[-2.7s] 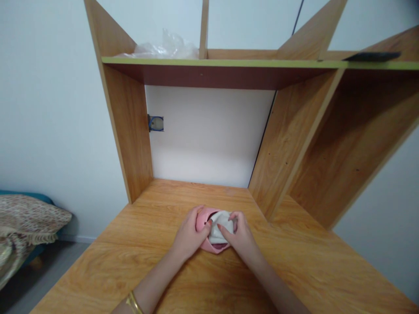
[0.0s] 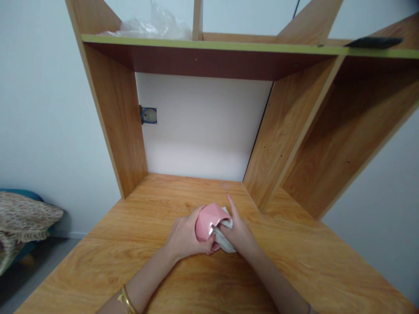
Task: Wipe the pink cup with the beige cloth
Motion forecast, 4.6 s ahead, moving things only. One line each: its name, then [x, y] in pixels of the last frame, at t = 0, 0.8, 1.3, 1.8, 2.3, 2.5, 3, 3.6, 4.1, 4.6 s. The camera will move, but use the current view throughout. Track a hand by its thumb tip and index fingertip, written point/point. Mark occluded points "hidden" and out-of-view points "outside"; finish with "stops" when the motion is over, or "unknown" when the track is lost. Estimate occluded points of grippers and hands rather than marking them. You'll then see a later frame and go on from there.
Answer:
pink faceted cup: [211, 225] [214, 213] [213, 226] [217, 211] [214, 213] [212, 217] [212, 223] [215, 212] [211, 220] [210, 217]
left hand: [212, 237]/[205, 207] [216, 231]/[205, 205] [215, 238]/[211, 209] [220, 235]/[202, 199] [216, 233]/[205, 205] [215, 233]/[206, 207] [212, 233]/[205, 208] [218, 233]/[205, 209] [213, 233]/[203, 211] [210, 223]/[198, 200]

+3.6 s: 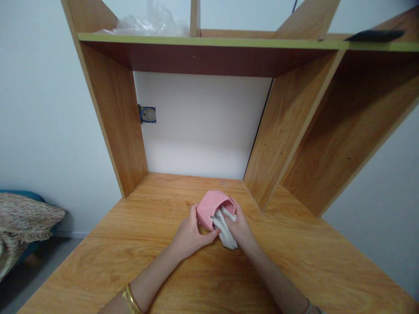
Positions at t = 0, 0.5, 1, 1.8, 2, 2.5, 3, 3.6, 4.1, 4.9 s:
pink faceted cup: [215, 210] [211, 218] [211, 215] [213, 219] [212, 224] [220, 206] [215, 214] [214, 214] [213, 215] [214, 210]
beige cloth: [225, 229] [228, 232] [226, 233] [229, 232] [228, 238] [228, 229] [229, 231] stops
left hand: [218, 231]/[205, 208] [214, 231]/[204, 210] [211, 221]/[199, 198] [215, 229]/[207, 210] [215, 234]/[208, 210] [218, 228]/[202, 199] [216, 228]/[205, 207] [213, 224]/[198, 198] [216, 230]/[202, 200] [214, 226]/[195, 195]
right hand: [222, 212]/[227, 197] [222, 217]/[230, 195] [222, 215]/[228, 196] [222, 215]/[230, 194] [221, 220]/[225, 196] [228, 211]/[232, 194] [225, 213]/[235, 194] [227, 213]/[232, 194] [222, 213]/[232, 196] [228, 212]/[230, 195]

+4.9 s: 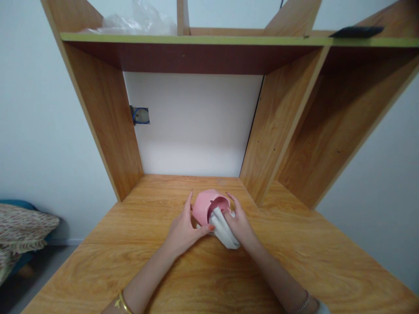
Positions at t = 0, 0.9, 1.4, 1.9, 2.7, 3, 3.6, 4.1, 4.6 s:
pink faceted cup: [211, 208] [209, 224] [210, 224] [212, 212] [208, 229] [214, 208] [210, 218] [190, 205] [190, 202]
left hand: [211, 225]/[191, 195] [211, 227]/[205, 208] [211, 226]/[203, 205] [214, 226]/[199, 200] [209, 227]/[201, 203] [214, 228]/[197, 198] [211, 229]/[202, 208] [182, 201]/[185, 210] [181, 201]/[184, 208]
right hand: [225, 210]/[226, 193] [220, 211]/[226, 192] [220, 218]/[223, 196] [224, 211]/[232, 192] [221, 219]/[221, 194] [228, 210]/[233, 192] [224, 210]/[233, 190] [217, 213]/[223, 200] [220, 210]/[219, 219]

